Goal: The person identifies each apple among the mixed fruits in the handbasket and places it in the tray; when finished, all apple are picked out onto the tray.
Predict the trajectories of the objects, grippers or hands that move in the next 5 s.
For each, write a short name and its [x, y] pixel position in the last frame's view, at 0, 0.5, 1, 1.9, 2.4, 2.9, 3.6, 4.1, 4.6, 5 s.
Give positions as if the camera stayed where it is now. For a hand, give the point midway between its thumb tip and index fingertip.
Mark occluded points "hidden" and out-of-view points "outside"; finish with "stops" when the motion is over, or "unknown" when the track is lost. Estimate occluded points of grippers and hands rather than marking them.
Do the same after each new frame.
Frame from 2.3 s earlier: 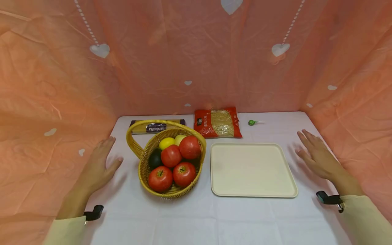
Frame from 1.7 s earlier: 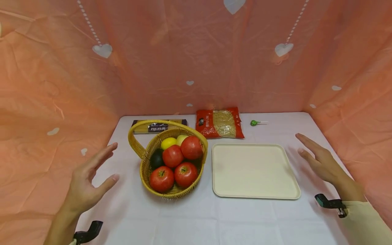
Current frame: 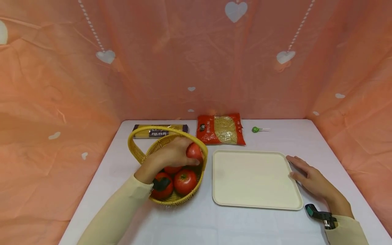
red apple: [194, 153] [187, 152] [175, 155] [231, 180] [255, 173] [265, 165] stops
left hand: [195, 156] [190, 152] [175, 155] [229, 180] [255, 172] [265, 163] [267, 163] [262, 164] [235, 177] [194, 173]

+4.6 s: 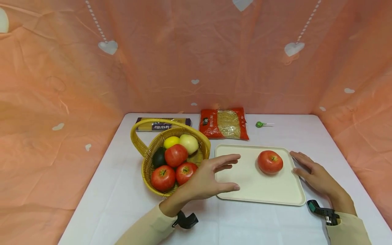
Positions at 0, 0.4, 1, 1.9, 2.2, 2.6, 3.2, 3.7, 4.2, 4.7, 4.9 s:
red apple: [176, 155] [176, 155] [178, 157] [177, 155] [174, 154] [174, 155] [198, 172] [229, 181] [254, 182] [267, 185] [273, 188]
left hand: [238, 173] [196, 168] [180, 163] [176, 156] [173, 153] [174, 155] [197, 172] [229, 180] [255, 182] [268, 184] [273, 186]

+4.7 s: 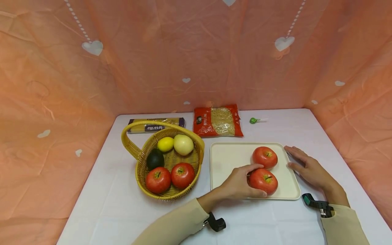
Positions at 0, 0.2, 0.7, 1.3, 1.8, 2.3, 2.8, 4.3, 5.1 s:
red apple: [263, 182] [269, 184] [274, 183] stops
red apple: [183, 175] [183, 175] [183, 175] [183, 175] [183, 175] [183, 175] [182, 176] [198, 173] [234, 171]
left hand: [263, 181] [269, 182] [273, 181] [260, 185] [224, 181] [179, 171] [178, 174] [196, 173] [233, 170]

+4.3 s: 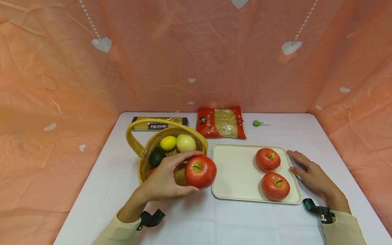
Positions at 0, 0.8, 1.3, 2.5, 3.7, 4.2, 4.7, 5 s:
red apple: [201, 171] [236, 172] [244, 162] [244, 157] stops
red apple: [154, 174] [154, 174] [154, 174] [154, 174] [154, 174] [154, 174] [166, 177] [172, 177]
left hand: [199, 172] [235, 171] [243, 161] [242, 153] [197, 185] [163, 176] [167, 175] [175, 176]

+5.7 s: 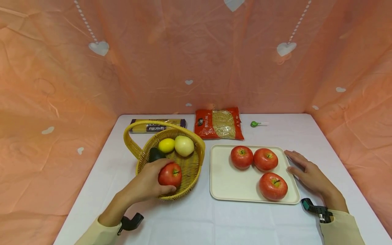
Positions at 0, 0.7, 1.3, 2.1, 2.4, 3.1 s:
red apple: [170, 176] [193, 179] [223, 185] [239, 180] [242, 181] [246, 182]
left hand: [173, 175] [196, 180] [226, 187] [242, 181] [244, 181] [248, 180]

